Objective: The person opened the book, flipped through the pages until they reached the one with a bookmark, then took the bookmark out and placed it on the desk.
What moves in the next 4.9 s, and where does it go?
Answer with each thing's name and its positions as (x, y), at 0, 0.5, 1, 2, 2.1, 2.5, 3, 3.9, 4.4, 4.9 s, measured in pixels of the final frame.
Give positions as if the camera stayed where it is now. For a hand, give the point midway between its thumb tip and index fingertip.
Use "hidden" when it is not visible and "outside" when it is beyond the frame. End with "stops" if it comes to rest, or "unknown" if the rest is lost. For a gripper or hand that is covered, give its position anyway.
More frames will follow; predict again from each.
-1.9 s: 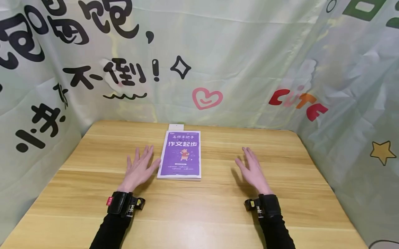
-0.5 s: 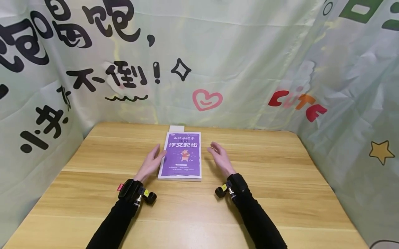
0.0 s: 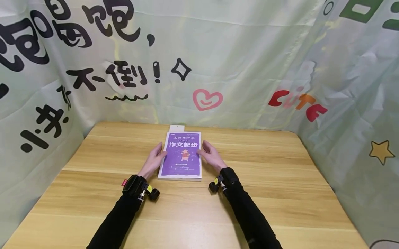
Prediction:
purple paperback book: (181, 156) (182, 156) (186, 158) (202, 166) (203, 168) (208, 171) (212, 175) stops
left hand: (165, 148) (167, 151) (172, 154) (188, 162) (189, 163) (195, 167) (198, 171) (200, 178) (203, 190) (204, 195)
right hand: (204, 146) (201, 149) (206, 152) (222, 160) (224, 161) (228, 165) (233, 169) (233, 173) (229, 186) (226, 196)

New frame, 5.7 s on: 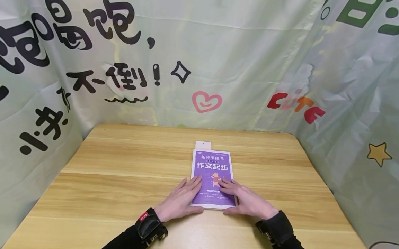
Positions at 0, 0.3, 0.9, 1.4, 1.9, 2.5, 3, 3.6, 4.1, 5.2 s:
purple paperback book: (213, 178) (213, 179) (213, 179) (213, 179) (212, 178) (211, 178) (210, 179) (210, 178) (207, 177) (196, 176)
right hand: (224, 201) (225, 204) (231, 205) (233, 200) (232, 185) (225, 177) (210, 175) (199, 177) (196, 183) (202, 191)

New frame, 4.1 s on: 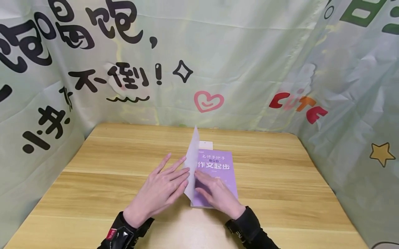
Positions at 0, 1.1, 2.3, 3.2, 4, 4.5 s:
purple paperback book: (209, 177) (198, 176) stops
left hand: (193, 179) (184, 182) (198, 192) (203, 201) (204, 199) unknown
right hand: (198, 182) (204, 191) (216, 203) (220, 206) (228, 207) (234, 200)

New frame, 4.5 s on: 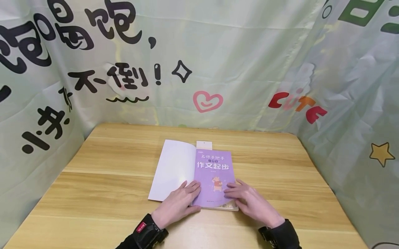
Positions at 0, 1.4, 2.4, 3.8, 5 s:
right hand: (233, 200) (228, 175) (211, 168) (194, 181) (207, 184)

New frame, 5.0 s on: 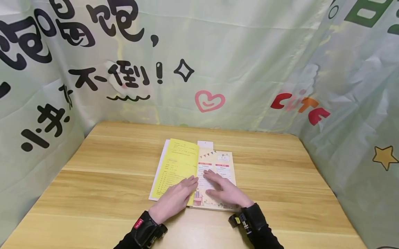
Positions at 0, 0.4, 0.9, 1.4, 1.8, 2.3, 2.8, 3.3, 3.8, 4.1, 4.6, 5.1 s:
left hand: (198, 190) (201, 194) (203, 199) stops
right hand: (208, 184) (208, 191) (208, 200) (209, 202) (210, 203) (213, 205) (216, 200) (218, 187) (219, 179) (219, 172) (224, 163) (214, 166)

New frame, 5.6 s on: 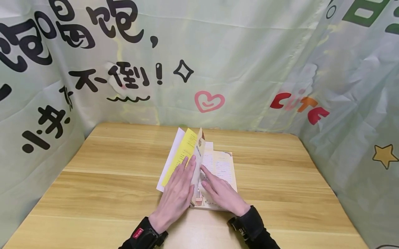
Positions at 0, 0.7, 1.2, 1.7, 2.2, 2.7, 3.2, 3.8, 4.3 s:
left hand: (196, 175) (187, 173) (188, 174) (192, 191) (194, 195) (200, 197) (203, 199) (203, 200) unknown
right hand: (205, 175) (202, 184) (201, 189) (202, 190) (204, 191) (205, 197) (205, 200) unknown

